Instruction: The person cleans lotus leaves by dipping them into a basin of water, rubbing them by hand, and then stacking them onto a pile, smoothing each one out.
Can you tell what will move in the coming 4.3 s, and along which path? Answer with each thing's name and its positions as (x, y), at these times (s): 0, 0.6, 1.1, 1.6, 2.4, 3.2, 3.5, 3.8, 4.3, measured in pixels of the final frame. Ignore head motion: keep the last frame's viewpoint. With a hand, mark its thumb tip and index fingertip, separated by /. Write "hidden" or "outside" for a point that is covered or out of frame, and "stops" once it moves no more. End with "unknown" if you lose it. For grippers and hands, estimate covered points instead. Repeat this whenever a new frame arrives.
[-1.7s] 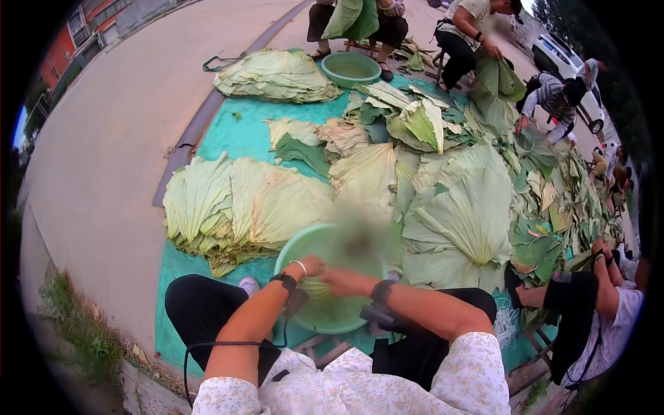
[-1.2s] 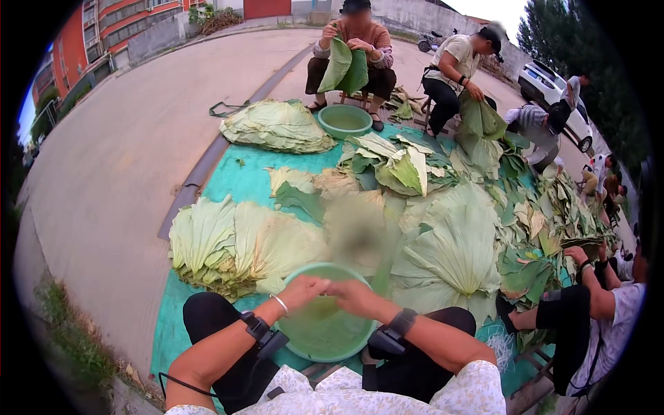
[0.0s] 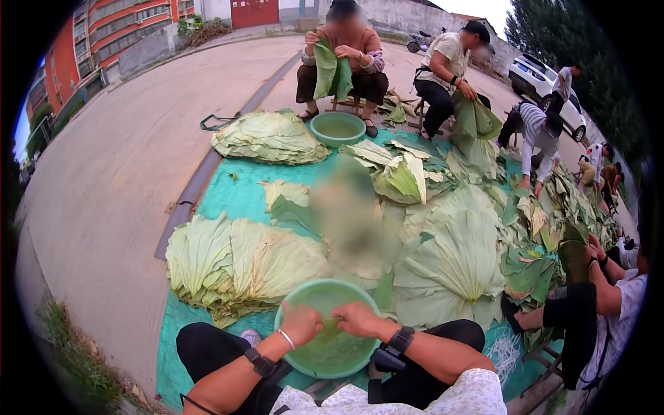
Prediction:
left hand: (321, 325)/(315, 322) (320, 331)/(314, 327) (321, 327)/(315, 325) (325, 323)/(327, 315) (337, 332)/(334, 305) (324, 316)/(322, 298) (323, 317)/(323, 304) (322, 319)/(319, 312) (319, 317)/(316, 314)
right hand: (340, 321)/(336, 316) (340, 322)/(336, 318) (342, 318)/(336, 315) (341, 306)/(335, 299) (338, 302)/(341, 296) (338, 310)/(331, 301) (336, 311)/(329, 303) (336, 314)/(329, 306) (333, 318)/(330, 311)

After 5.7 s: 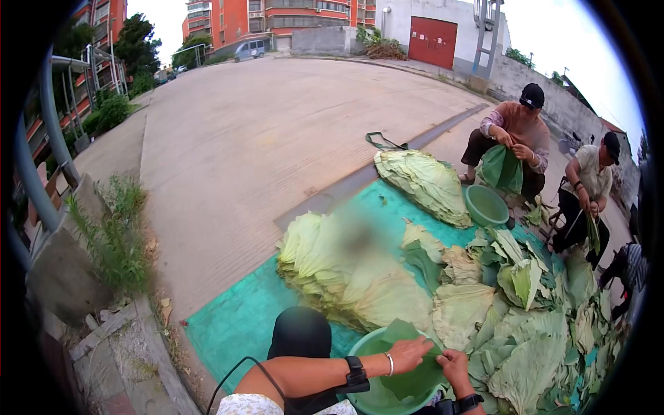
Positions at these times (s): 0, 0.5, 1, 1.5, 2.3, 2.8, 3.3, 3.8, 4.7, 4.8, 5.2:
green lotus leaf with pale underside: (408, 363) (418, 356) (430, 349) (455, 293) (449, 257) (390, 284) (383, 285) stops
left hand: (418, 358)/(429, 341) (415, 374)/(420, 365) (417, 383)/(419, 379) (413, 391)/(412, 389) (401, 390)/(401, 388) (387, 399)/(386, 399) (383, 404)/(384, 403) (385, 402)/(385, 401) stops
right hand: (437, 356)/(436, 357) (445, 351)/(445, 354) (459, 344)/(457, 345) (481, 270)/(482, 269) (445, 255)/(448, 253) (363, 297)/(367, 295) (354, 305)/(361, 296) (355, 304)/(362, 295) (360, 301)/(368, 290) (358, 301)/(367, 290) (376, 296)/(386, 286)

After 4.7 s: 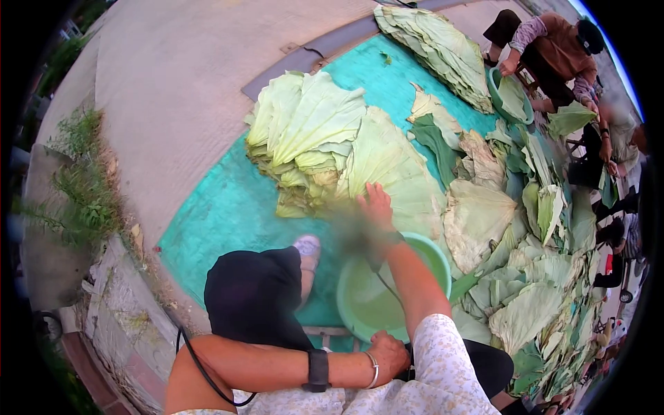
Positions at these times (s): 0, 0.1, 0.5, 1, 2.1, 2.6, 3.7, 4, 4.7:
dark green lotus leaf with pale underside: hidden hidden hidden hidden hidden (512, 241) (482, 219) (487, 242) (431, 277)
left hand: (391, 360)/(390, 357) (391, 359)/(390, 357) (390, 354)/(393, 351) (398, 355)/(400, 346) (407, 346)/(410, 333) (401, 344)/(406, 331) (404, 344)/(408, 332) (405, 344)/(410, 332) (396, 340)/(399, 327)
right hand: (359, 197)/(369, 181) (356, 196)/(367, 181) (382, 194)/(394, 179) (423, 274)/(429, 258) (496, 290)/(498, 286) (490, 243)/(500, 232) (511, 217)/(513, 216) (510, 226)/(505, 225) (399, 296)/(400, 287)

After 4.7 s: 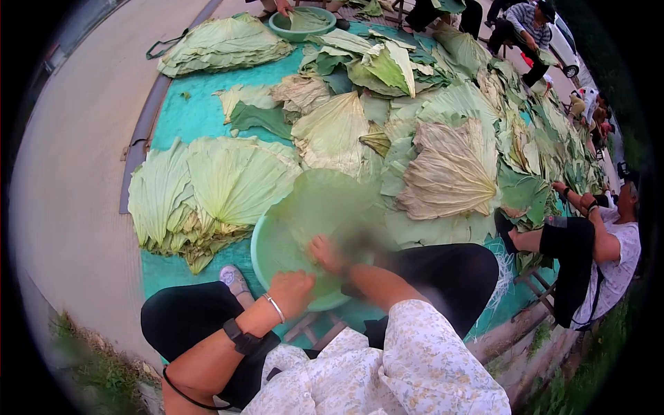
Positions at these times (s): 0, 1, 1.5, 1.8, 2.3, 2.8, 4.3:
dark green lotus leaf with pale underside: (327, 216) (315, 244) (313, 247) (312, 245) (314, 270) (316, 267) (314, 258)
left hand: (314, 295)/(307, 282) (327, 262)/(336, 246) (306, 257)/(306, 246) (303, 253)/(299, 237) (309, 237)/(310, 230) (309, 246)/(305, 237) (304, 238)/(302, 233)
right hand: (314, 253)/(308, 246) (309, 290)/(308, 289) (304, 295)/(303, 294) (307, 293)/(306, 291) (311, 254)/(310, 247) (318, 249)/(316, 245) (318, 238)/(312, 229)

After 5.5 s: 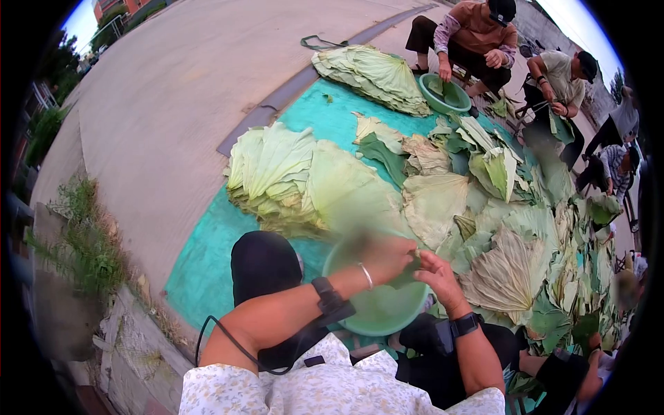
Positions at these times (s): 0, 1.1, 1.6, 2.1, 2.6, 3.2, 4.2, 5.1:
dark green lotus leaf with pale underside: (394, 282) (394, 284) (393, 286) (393, 289) (393, 291) (389, 235) (307, 161) (311, 169)
left hand: (410, 258)/(408, 253) (404, 266)/(406, 259) (403, 268)/(407, 261) (402, 270)/(406, 265) (401, 273)/(404, 269) (397, 276)/(395, 273) (363, 310)/(369, 308) (368, 304)/(370, 304)
right hand: (416, 270)/(412, 255) (407, 277)/(403, 258) (406, 278)/(402, 259) (402, 279)/(399, 262) (398, 279)/(395, 266) (405, 217)/(400, 218) (301, 192)/(296, 188) (302, 202)/(301, 187)

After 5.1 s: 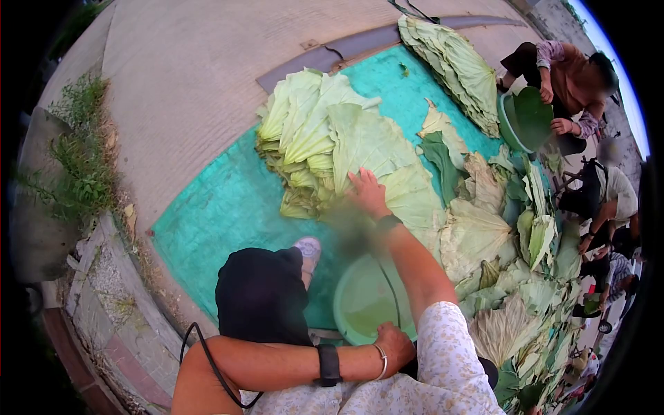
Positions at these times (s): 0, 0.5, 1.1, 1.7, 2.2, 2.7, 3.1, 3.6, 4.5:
brownish wrinkled lotus leaf: (502, 329) (502, 329) (502, 329) (502, 329) (510, 314) (429, 302) (405, 301) (395, 293) (385, 286)
left hand: (393, 352)/(394, 350) (391, 352)/(391, 350) (399, 349)/(401, 338) (406, 339)/(411, 325) (425, 327)/(438, 308) (404, 269)/(402, 258) (367, 284)/(370, 278) (357, 280)/(358, 276) (365, 288)/(377, 270)
right hand: (348, 190)/(352, 170) (362, 197)/(371, 176) (445, 297)/(455, 289) (483, 349)/(478, 361) (515, 320)/(516, 323) (411, 321)/(413, 306) (396, 323)/(402, 307) (388, 315)/(400, 294) (372, 283)/(382, 272)

